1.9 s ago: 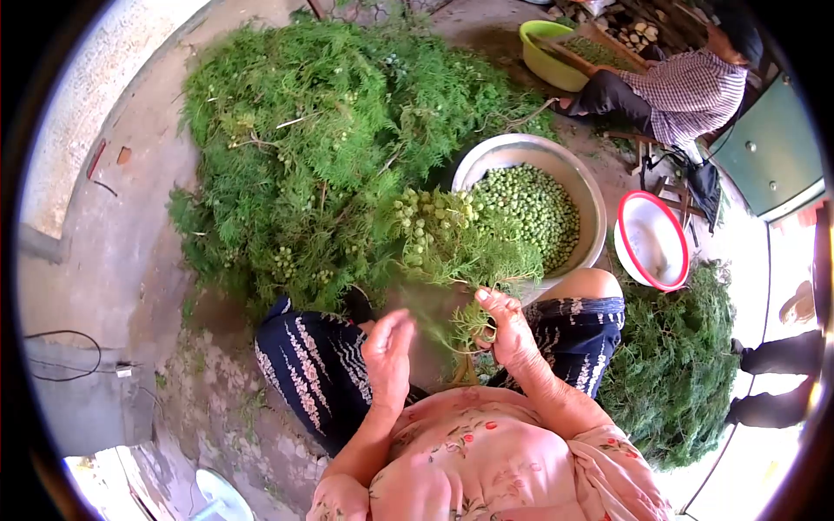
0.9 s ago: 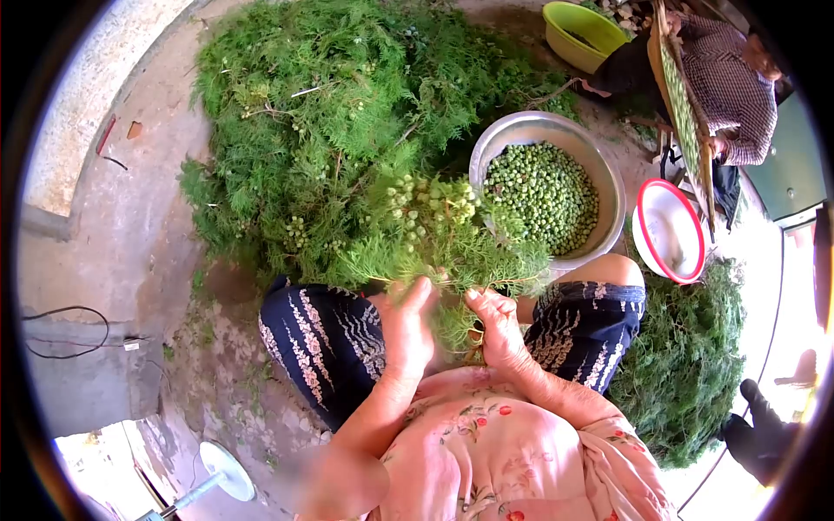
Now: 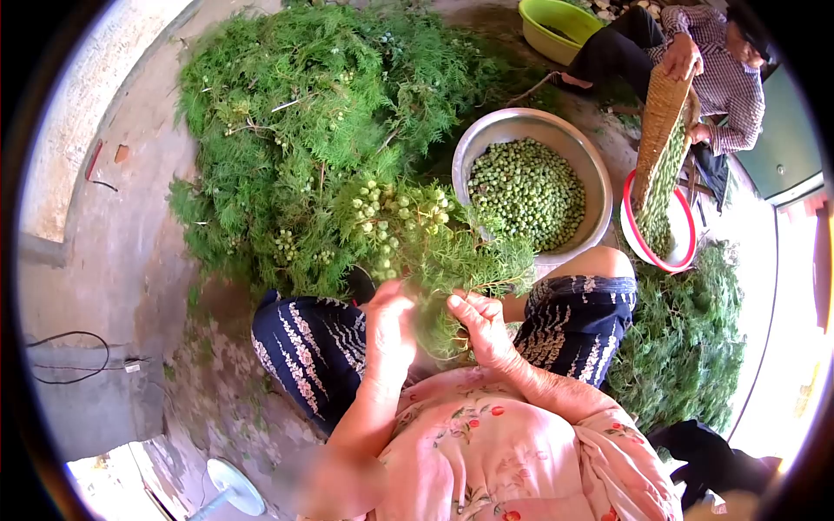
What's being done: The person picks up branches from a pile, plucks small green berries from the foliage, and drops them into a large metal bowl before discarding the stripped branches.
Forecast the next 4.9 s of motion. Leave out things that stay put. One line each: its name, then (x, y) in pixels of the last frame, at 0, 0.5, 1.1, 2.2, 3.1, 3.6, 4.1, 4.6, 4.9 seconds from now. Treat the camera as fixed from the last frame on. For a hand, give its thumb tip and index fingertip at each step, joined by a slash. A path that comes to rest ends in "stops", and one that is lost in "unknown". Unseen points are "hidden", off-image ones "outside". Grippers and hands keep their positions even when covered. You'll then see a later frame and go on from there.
leafy cypress branch with green berries: (427, 250) (421, 258) (370, 277) (364, 267) (386, 246) (403, 262) (444, 275) (398, 288) (393, 291)
left hand: (408, 296)/(408, 272) (403, 285)/(405, 280) (384, 293)/(386, 269) (377, 294)/(399, 286) (391, 283)/(396, 285) (394, 295)/(393, 270) (419, 317)/(411, 297) (396, 328)/(378, 308) (395, 331)/(378, 299)
right hand: (451, 303)/(447, 295) (442, 310)/(449, 323) (415, 342)/(414, 313) (430, 300)/(424, 288) (551, 211)/(561, 187) (441, 296)/(444, 279) (485, 287)/(475, 263) (485, 225)/(479, 219) (524, 180)/(537, 159)

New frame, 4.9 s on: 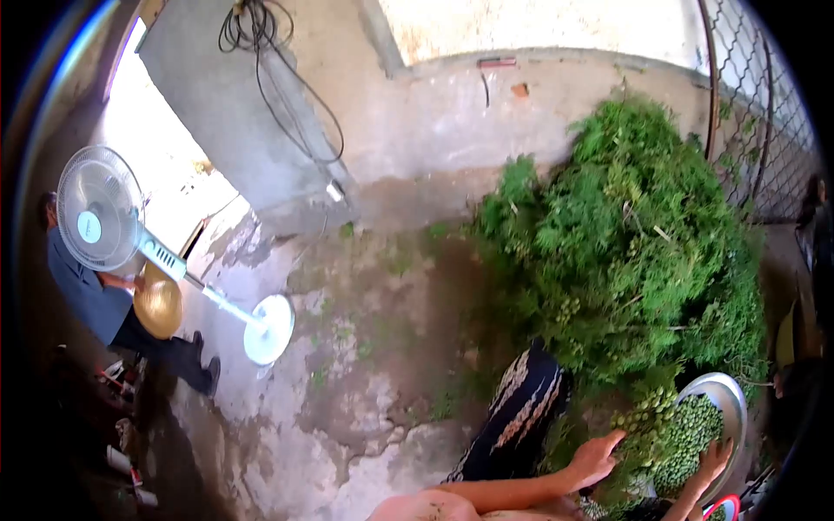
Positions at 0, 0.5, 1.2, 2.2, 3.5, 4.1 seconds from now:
leafy cypress branch with green berries: (636, 436) (645, 422) (650, 429) (644, 434) (644, 441) (644, 445)
left hand: (608, 456)/(622, 430) (625, 437)/(625, 419) (638, 438)/(638, 431) (644, 457)/(640, 440) stops
right hand: (716, 443)/(729, 438) (657, 452)/(663, 442) (657, 457)/(670, 447) (643, 458)/(647, 454) (662, 465)/(660, 454) (664, 463)/(666, 457)

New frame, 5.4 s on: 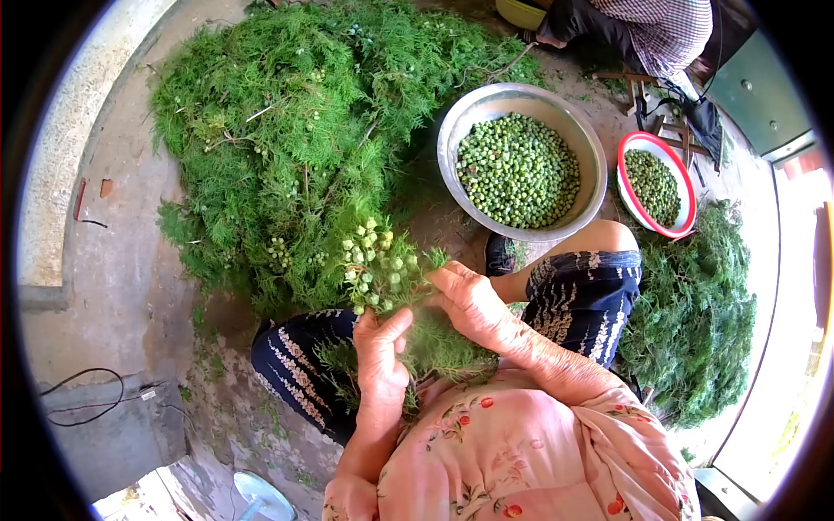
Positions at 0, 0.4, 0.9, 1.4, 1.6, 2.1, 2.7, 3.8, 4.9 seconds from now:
leafy cypress branch with green berries: (394, 297) (402, 300) (406, 291) (400, 296) (399, 295) (377, 291) (374, 285) (416, 292) (425, 306)
left hand: (408, 309)/(394, 298) (398, 308)/(386, 295) (404, 310)/(389, 292) (399, 309)/(382, 291) (397, 310)/(387, 293) (390, 301)/(379, 291) (397, 305)/(386, 292) (410, 309)/(407, 302) (420, 332)/(421, 322)
right hand: (437, 296)/(432, 280) (458, 257)/(456, 259) (441, 285)/(442, 272) (545, 191)/(532, 191) (566, 179)/(554, 182) (460, 276)/(450, 282) (415, 303)/(414, 294) (435, 312)/(441, 296) (446, 326)/(430, 302)

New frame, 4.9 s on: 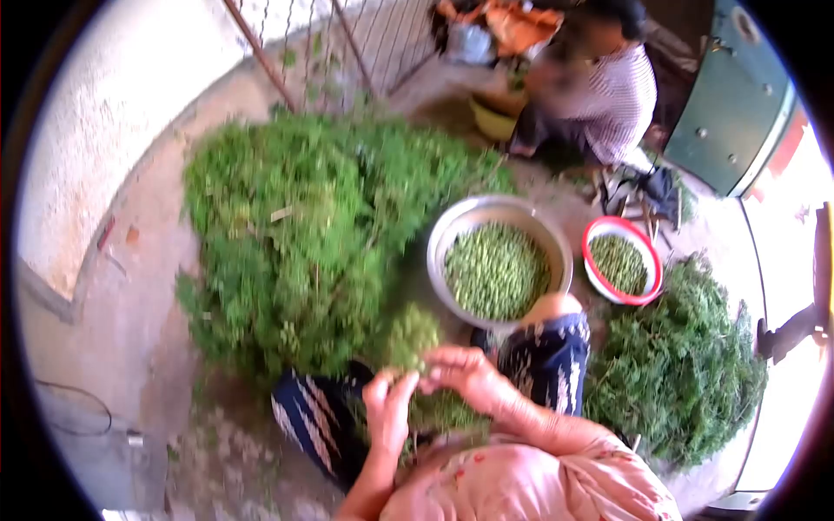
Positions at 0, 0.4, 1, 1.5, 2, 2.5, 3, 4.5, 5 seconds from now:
leafy cypress branch with green berries: (417, 358) (409, 360) (428, 343) (415, 353) (416, 354) (409, 342) (396, 316) (429, 333) (423, 336)
left hand: (413, 376)/(414, 371) (413, 380)/(414, 372) (420, 362)/(423, 364) (389, 362)/(388, 362) (376, 364)/(376, 367) (377, 363)/(378, 376) (407, 364)/(407, 370) (431, 358)/(425, 355) (417, 362)/(415, 352)
right hand: (432, 371)/(421, 357) (420, 375)/(412, 353) (426, 368)/(419, 362) (456, 319)/(448, 310) (529, 263)/(524, 263) (428, 365)/(421, 359) (414, 397)/(401, 374) (434, 366)/(426, 359) (447, 369)/(437, 360)

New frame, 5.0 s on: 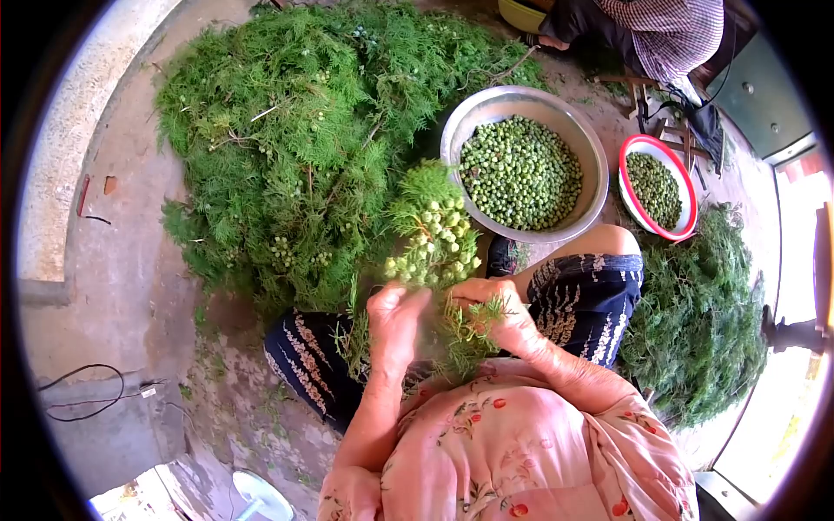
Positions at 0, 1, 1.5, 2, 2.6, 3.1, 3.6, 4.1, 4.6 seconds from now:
leafy cypress branch with green berries: (437, 260) (421, 254) (412, 258) (417, 261) (418, 262) (430, 259) (419, 259) (426, 265) (426, 269)
left hand: (427, 294)/(425, 282) (420, 290)/(415, 277) (415, 293)/(411, 282) (416, 296)/(414, 288) (417, 292)/(415, 292) (422, 291)/(419, 284) (413, 292)/(409, 288) (420, 295)/(417, 286) (422, 301)/(423, 284)
right hand: (466, 306)/(453, 294) (435, 287)/(433, 275) (437, 279)/(430, 269) (428, 288)/(422, 273) (422, 293)/(423, 277) (442, 281)/(436, 279) (435, 288)/(430, 280) (428, 294)/(424, 286) (441, 278)/(424, 276)

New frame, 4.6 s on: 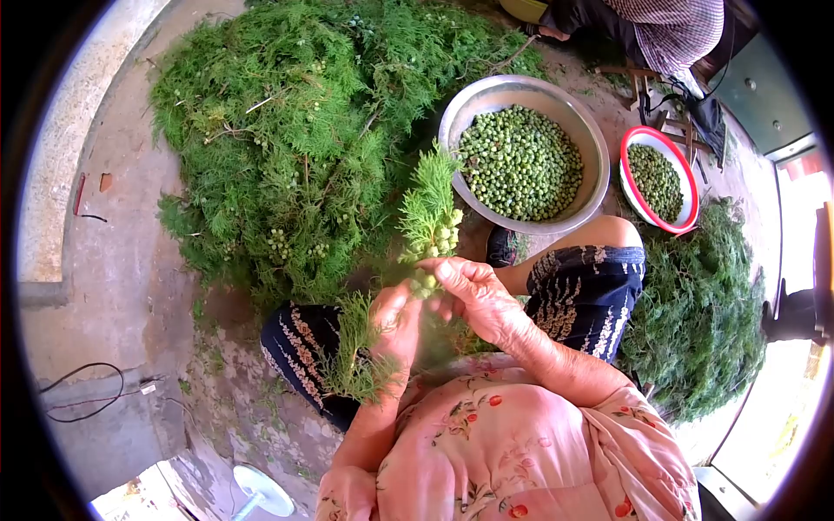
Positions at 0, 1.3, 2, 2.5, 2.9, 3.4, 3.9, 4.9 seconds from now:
leafy cypress branch with green berries: (424, 260) (437, 254) (409, 252) (411, 242) (414, 238) (409, 257) (416, 253) (427, 261)
left hand: (419, 294)/(420, 276) (431, 283)/(431, 279) (395, 273)/(386, 263) (402, 272)/(391, 262) (416, 272)/(408, 261) (405, 282)/(396, 273) (404, 278)/(399, 271) (409, 278)/(415, 276)
right hand: (439, 270)/(421, 268) (453, 279)/(445, 279) (529, 213)/(517, 214) (587, 157)/(576, 155) (442, 262)/(453, 230) (492, 210)/(485, 214) (448, 264)/(451, 259) (447, 282)/(437, 257)

